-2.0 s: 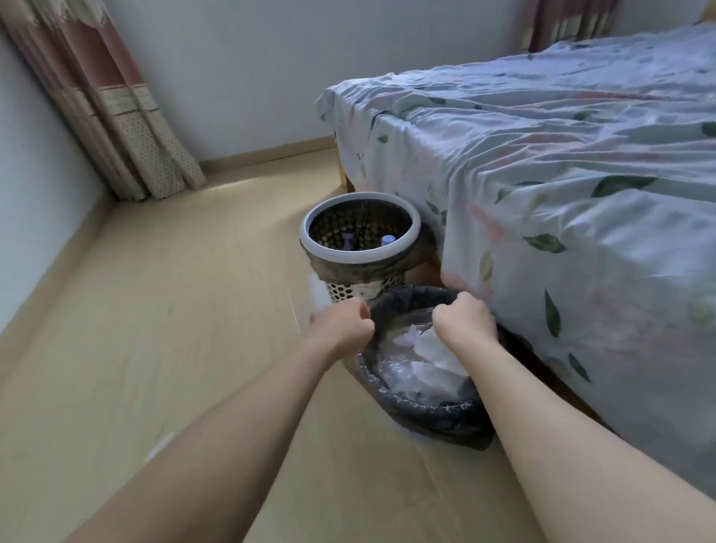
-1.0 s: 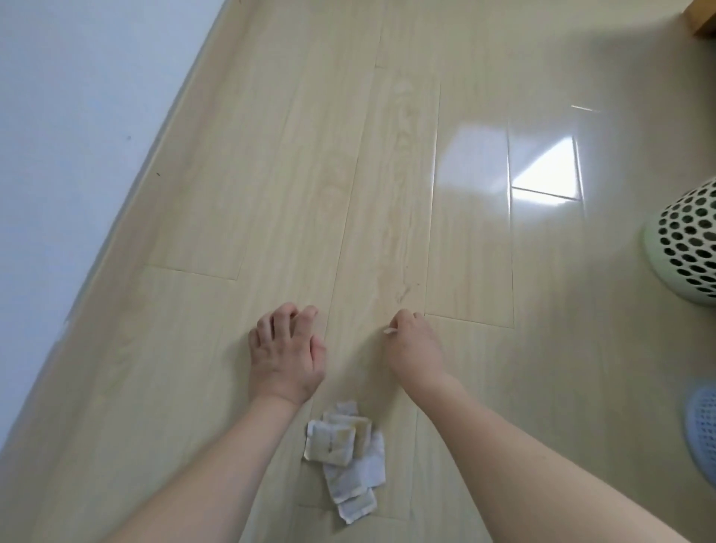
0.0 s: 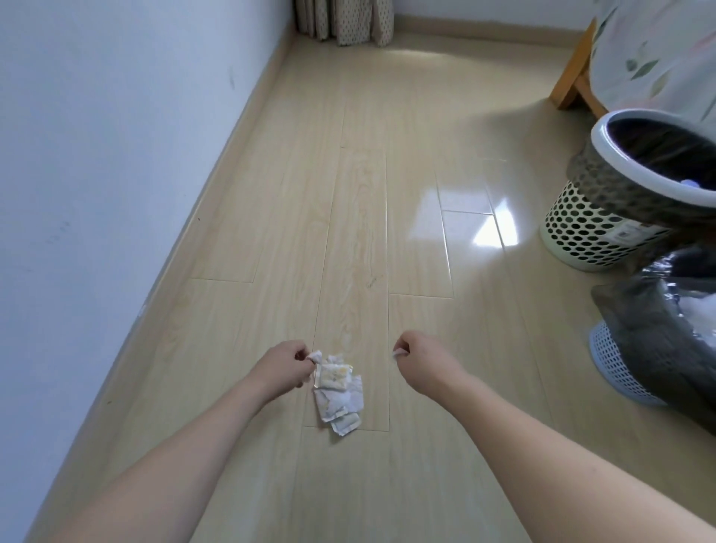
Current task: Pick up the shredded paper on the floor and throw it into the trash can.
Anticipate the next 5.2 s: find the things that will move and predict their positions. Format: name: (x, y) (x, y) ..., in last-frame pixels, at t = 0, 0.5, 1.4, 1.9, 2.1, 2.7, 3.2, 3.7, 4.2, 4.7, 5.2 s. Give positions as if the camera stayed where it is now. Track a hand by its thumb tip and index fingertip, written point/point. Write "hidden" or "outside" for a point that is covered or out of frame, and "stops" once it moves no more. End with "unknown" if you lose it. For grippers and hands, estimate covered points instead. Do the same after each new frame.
small white paper scrap: (399, 353) outside hidden hidden hidden hidden hidden hidden hidden hidden hidden
small white paper scrap: (315, 357) (679, 248) hidden hidden hidden hidden hidden hidden hidden hidden hidden
yellow-stained paper square: (333, 376) (333, 376) (333, 376) (343, 374) (345, 371) (294, 370) (292, 364) (457, 263) outside hidden hidden
thin white paper piece: hidden hidden hidden (344, 396) (344, 396) (324, 384) (343, 344) (502, 257) outside hidden hidden
yellow-stained paper square: hidden hidden hidden hidden hidden hidden (327, 402) (327, 402) (327, 402) (327, 402) (332, 417)
left hand: (310, 366)/(306, 369) (670, 252)/(661, 261) (444, 268)/(446, 272) (337, 376)/(338, 364) (335, 371)/(333, 368) (290, 370)/(283, 376) (287, 360)/(284, 360) (456, 256)/(460, 254) outside (485, 267)/(486, 275) (331, 417)/(333, 402)
right hand: (403, 347)/(396, 353) outside (523, 278)/(508, 264) (379, 387)/(375, 378) (369, 391)/(369, 386) (332, 394)/(344, 392) (361, 350)/(365, 365) (517, 275)/(514, 282) outside (569, 263)/(554, 249) (374, 404)/(373, 403)

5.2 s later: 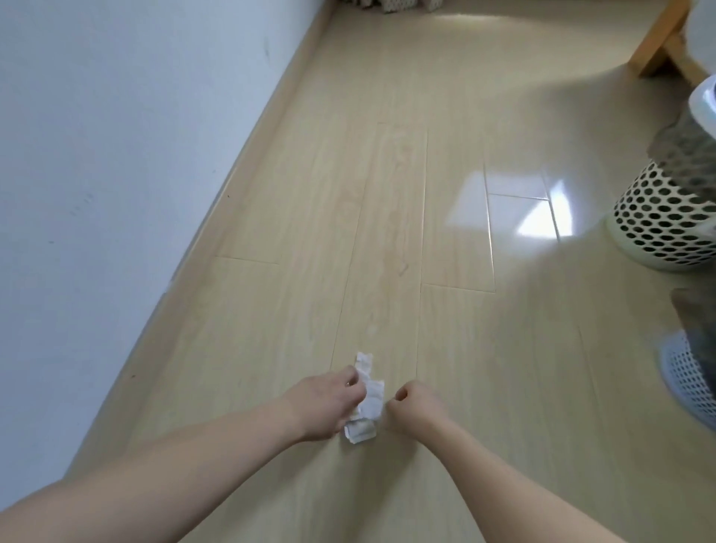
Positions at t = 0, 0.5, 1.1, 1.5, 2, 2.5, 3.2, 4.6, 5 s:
yellow-stained paper square: (351, 412) (335, 386) (401, 319) outside hidden hidden hidden hidden hidden
thin white paper piece: (371, 400) (361, 390) (480, 335) outside hidden hidden hidden hidden hidden
white paper rectangle: (360, 431) (360, 431) (360, 431) (360, 431) (360, 431) (360, 431) (364, 413) hidden hidden
left hand: (349, 412)/(353, 396) (332, 388)/(329, 386) (403, 324)/(394, 326) outside outside (445, 295)/(438, 286) (363, 408)/(358, 396) outside unknown
right hand: (396, 404)/(395, 402) (389, 396)/(385, 397) (507, 329)/(499, 333) outside outside (534, 293)/(516, 271) (418, 369)/(407, 367) outside unknown

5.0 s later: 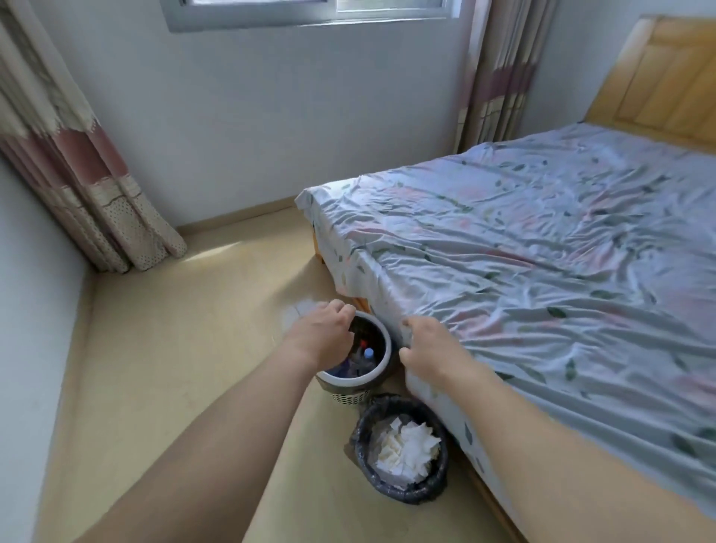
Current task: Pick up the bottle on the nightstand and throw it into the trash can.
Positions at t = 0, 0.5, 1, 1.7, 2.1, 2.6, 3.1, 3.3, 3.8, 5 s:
left hand: (352, 324)/(352, 311) (413, 102)/(393, 85) outside unknown
right hand: (407, 345)/(405, 323) (692, 163)/(627, 135) outside unknown

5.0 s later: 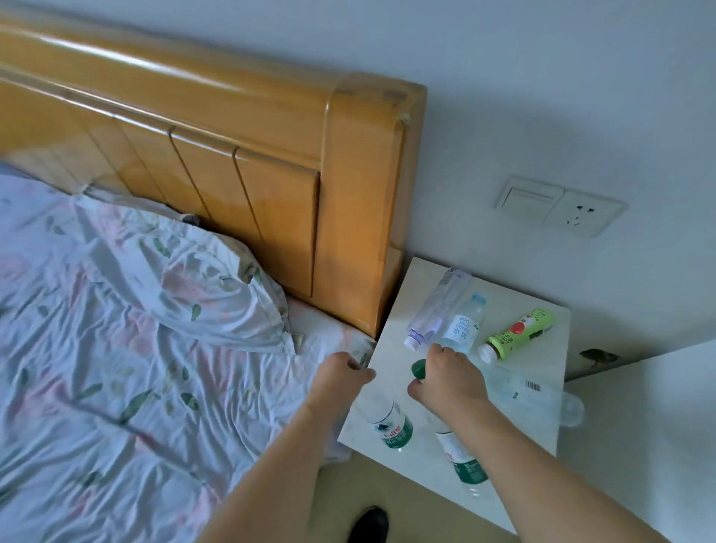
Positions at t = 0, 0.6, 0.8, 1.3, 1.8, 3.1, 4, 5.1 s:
green-capped water bottle: (386, 418) outside hidden hidden hidden hidden hidden outside
green-capped water bottle: (453, 439) outside outside hidden hidden hidden hidden outside
left hand: (371, 372)/(359, 377) outside unknown
right hand: (417, 375)/(430, 360) outside unknown

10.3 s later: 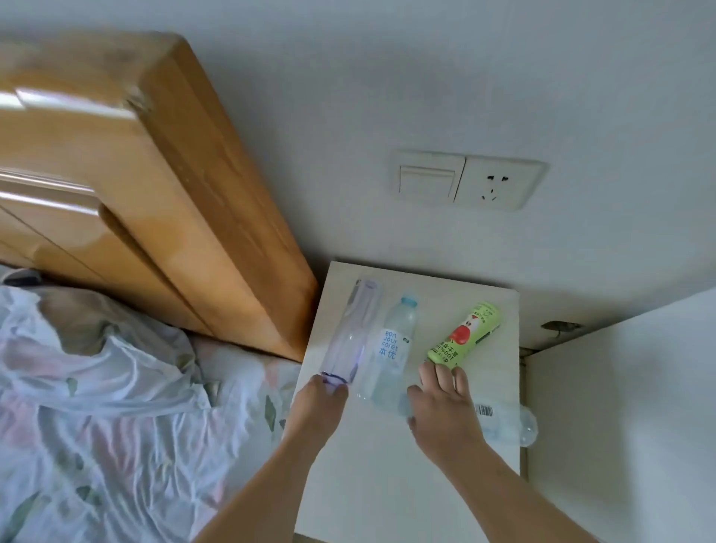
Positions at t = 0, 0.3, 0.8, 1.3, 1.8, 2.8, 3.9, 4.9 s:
clear purple-tinted bottle: (351, 330) (289, 394) hidden hidden hidden hidden hidden hidden
clear bottle with pale blue barcode label: (481, 419) outside hidden hidden hidden hidden hidden outside
left hand: (337, 385)/(334, 394) (250, 452)/(243, 474) unknown
right hand: (427, 436)/(427, 423) (363, 451)/(385, 419) unknown

